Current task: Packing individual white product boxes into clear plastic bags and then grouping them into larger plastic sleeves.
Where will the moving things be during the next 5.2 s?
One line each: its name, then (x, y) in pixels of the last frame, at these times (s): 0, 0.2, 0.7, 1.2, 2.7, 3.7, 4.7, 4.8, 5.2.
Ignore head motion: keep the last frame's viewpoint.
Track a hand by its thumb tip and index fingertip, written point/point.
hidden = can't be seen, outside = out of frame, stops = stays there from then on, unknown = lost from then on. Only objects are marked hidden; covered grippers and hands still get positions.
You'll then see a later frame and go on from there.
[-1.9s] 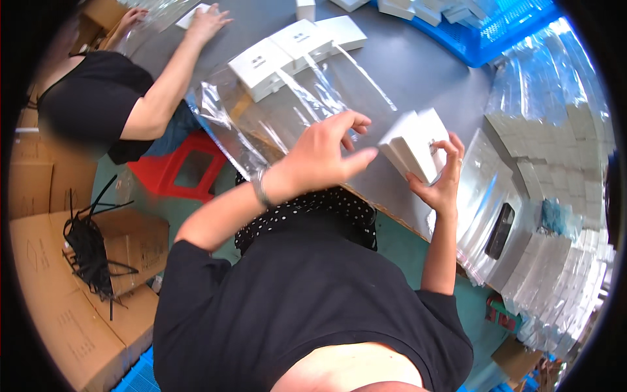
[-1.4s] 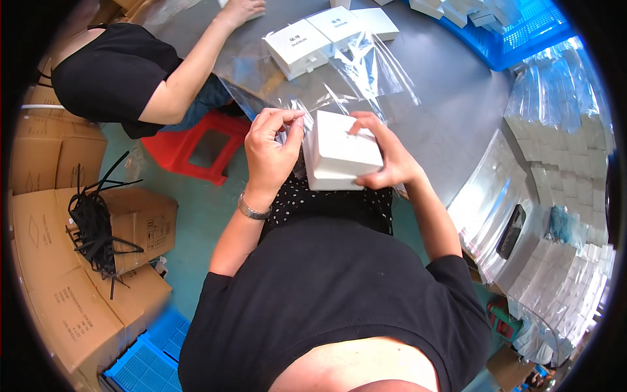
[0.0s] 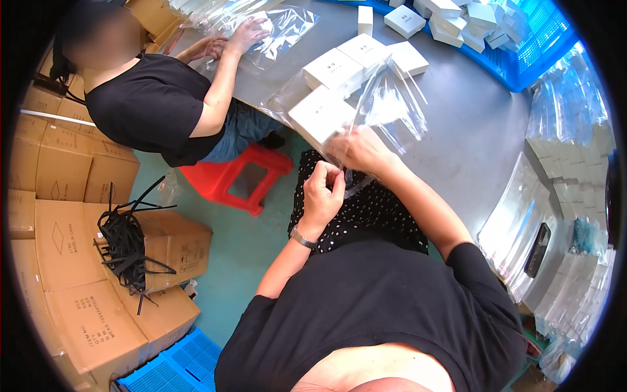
clear plastic bag of white boxes: (355, 110) (352, 105) (341, 112) (350, 111) (352, 103) (344, 99) (324, 109) (323, 110) (337, 104)
pair of white boxes: (321, 116) (303, 99) (286, 98) stops
small white box: (365, 21) (365, 21) (365, 21) (368, 23) (408, 166) (385, 78) (370, 72) stops
small white box: (406, 59) (406, 59) (406, 59) (403, 98) (391, 187) (371, 93) hidden hidden hidden
small white box: hidden hidden hidden hidden hidden hidden (441, 33) (439, 34) (461, 113)
left hand: (341, 173)/(335, 175) (330, 173)/(323, 174) (306, 160)/(301, 159) (374, 40)/(355, 22) (338, 124)/(340, 120) (344, 148)/(334, 132) (292, 140)/(285, 129) (292, 142)/(287, 131) (389, 159)/(390, 146)
right hand: (336, 152)/(335, 149) (315, 140)/(310, 132) (402, 162)/(376, 154) (408, 114)/(396, 73) (415, 197)/(408, 145) (375, 106)/(396, 75) (434, 42)/(454, 27) (435, 48)/(453, 32) (458, 137)/(474, 116)

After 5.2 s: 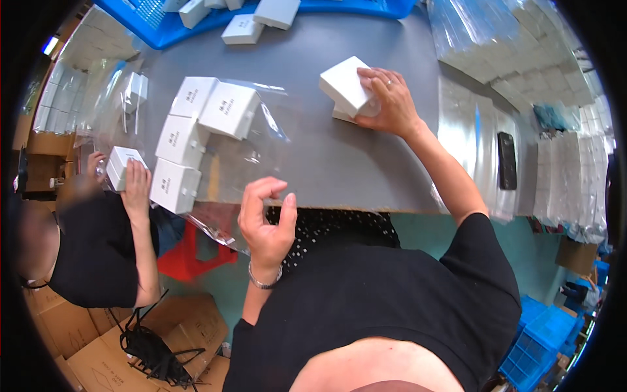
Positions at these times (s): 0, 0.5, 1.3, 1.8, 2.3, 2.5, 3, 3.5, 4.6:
clear plastic bag of white boxes: (220, 152) (220, 152) (220, 152) (220, 152) (220, 152) (220, 152) (217, 143) (202, 146) (210, 150)
small white box: (348, 83) (417, 101) (393, 173) (344, 169) (341, 160) (352, 167) (328, 166) (228, 170) (226, 146)
small white box: (347, 111) (366, 141) (334, 146) (321, 158) (335, 163) (334, 161) (325, 165) (246, 176) (232, 157)
left hand: (287, 196)/(279, 185) (272, 222)/(265, 215) (312, 182)/(329, 189) (304, 167)/(304, 158) (326, 183)/(301, 143) (340, 192)/(303, 142) (243, 199)/(222, 180) (213, 199)/(209, 191) (236, 226)/(221, 201)
right hand: (359, 109)/(363, 78) (413, 113)/(427, 82) (411, 189)/(390, 147) (372, 181)/(355, 152) (370, 171)/(352, 141) (375, 177)/(360, 147) (351, 185)/(334, 144) (254, 191)/(238, 148) (241, 171)/(235, 135)

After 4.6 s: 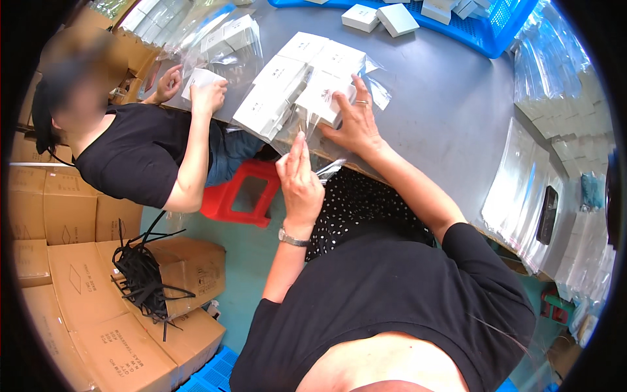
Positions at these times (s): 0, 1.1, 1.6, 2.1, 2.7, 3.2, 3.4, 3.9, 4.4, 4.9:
clear plastic bag of white boxes: (306, 96) (305, 87) (305, 87) (305, 87) (299, 90) (293, 94) (293, 96) stops
small white box: (325, 95) (299, 90) stops
small white box: (361, 18) (361, 18) (376, 31) (416, 89) (344, 135) (315, 138) (311, 138) (306, 143) (303, 145) (303, 148)
small white box: (397, 20) (395, 29) (424, 56) (444, 77) (340, 163) (315, 164) hidden hidden hidden hidden
left hand: (303, 170)/(301, 141) (327, 37)/(314, 20) (374, 47)/(362, 15) (406, 120)/(403, 59) (297, 145)/(294, 144) (288, 159)/(288, 154) (290, 158)/(291, 155) (293, 165)/(288, 171) (308, 174)/(308, 183) (302, 175)/(299, 179)
right hand: (324, 126)/(333, 92) (397, 43)/(401, 21) (420, 81)/(425, 58) (435, 101)/(427, 69) (359, 166)/(337, 123) (332, 165)/(308, 129) (327, 165)/(308, 126) (320, 165)/(307, 126) (320, 169)/(306, 128) (317, 173)/(307, 127)

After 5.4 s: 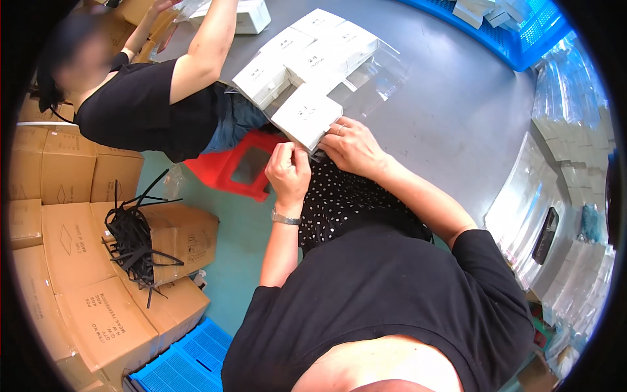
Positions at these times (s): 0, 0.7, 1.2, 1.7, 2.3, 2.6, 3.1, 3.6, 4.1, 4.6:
clear plastic bag of white boxes: (315, 74) (304, 71) (290, 69) (303, 66) (396, 92) (400, 87) (399, 89) (395, 91) (384, 101) (383, 103)
small white box: (307, 117) (293, 111) (274, 99) (290, 94) hidden hidden hidden hidden hidden hidden
left hand: (300, 147)/(298, 152) (294, 146)/(291, 150) (290, 141)/(287, 146) (302, 138)/(301, 141) (368, 143)/(384, 102) (369, 123)/(387, 91) (402, 119)/(414, 80) (419, 111)/(426, 79) (435, 121)/(437, 84) (433, 125)/(437, 90)
right hand: (326, 150)/(328, 146) (310, 145)/(311, 144) (293, 129)/(295, 127) (343, 122)/(339, 100) (384, 184)/(389, 160) (382, 178)/(390, 154) (377, 180)/(385, 152) (381, 183)/(386, 164) (426, 178)/(426, 170) (428, 171)/(430, 168)

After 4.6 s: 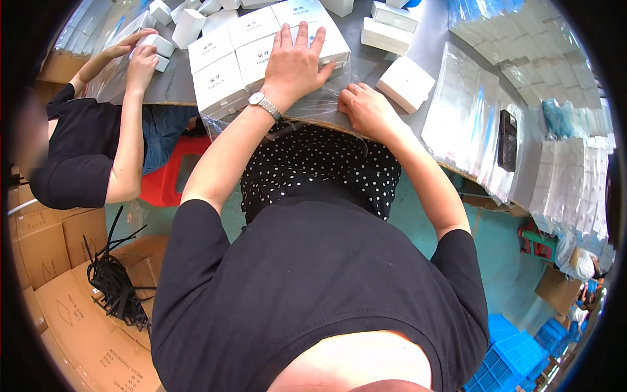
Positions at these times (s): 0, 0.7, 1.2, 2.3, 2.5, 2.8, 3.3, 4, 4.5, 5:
clear plastic bag of white boxes: (268, 61) (265, 60) (265, 62) (266, 61) (266, 59) (268, 60) (264, 58) (261, 40) (266, 45) (273, 54)
left hand: (330, 62)/(322, 27) (332, 62)/(324, 27) (335, 62)/(324, 26) (333, 62)/(323, 27) (332, 62)/(324, 27) (334, 61)/(326, 27) (310, 110)/(313, 84) (161, 80)/(161, 84) (139, 50)/(144, 56) (149, 54)/(156, 66)
right hand: (343, 109)/(344, 106) (341, 113)/(345, 108) (347, 114)/(349, 110) (354, 131)/(354, 125) (338, 118)/(339, 113) (346, 125)/(345, 120) (407, 192)/(396, 181) (370, 13)/(370, 16) outside outside

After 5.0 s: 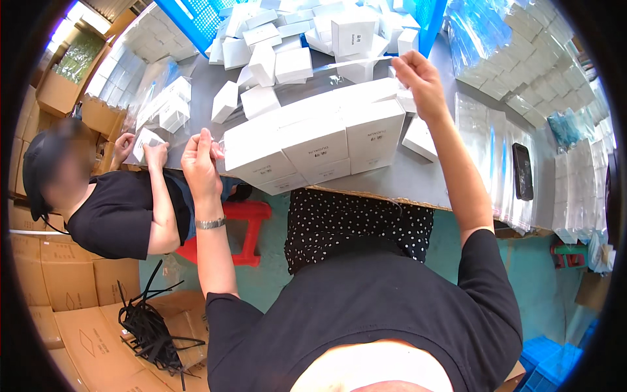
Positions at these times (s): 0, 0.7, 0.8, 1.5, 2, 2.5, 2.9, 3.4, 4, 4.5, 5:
clear plastic bag of white boxes: (315, 135) (334, 207) (334, 201) (586, 160) hidden hidden hidden hidden hidden hidden hidden
small white box: (420, 138) (420, 138) (420, 138) (420, 138) (420, 138) (420, 138) (420, 138) (420, 138) (420, 138) (420, 138) (404, 130)
small white box: (404, 102) (404, 102) (404, 102) (404, 102) (404, 102) (404, 102) (404, 102) (404, 102) (404, 102) (440, 128) (454, 133)
empty clear plastic bag: hidden hidden hidden hidden hidden hidden (485, 158) (528, 156) (288, 167) (299, 138) (299, 138)
left hand: (202, 131)/(210, 143) (235, 236)/(255, 223) (237, 228)/(270, 219) (369, 145)/(368, 130) (357, 165)/(353, 152) (364, 163)/(361, 150) (362, 169)/(362, 158) (362, 165)/(365, 157) (253, 176)/(255, 175) (281, 154)/(246, 133) (398, 151)/(402, 102)
right hand: (392, 60)/(395, 68) (420, 217)/(425, 222) (418, 210)/(421, 207) (583, 244)/(600, 237) unknown

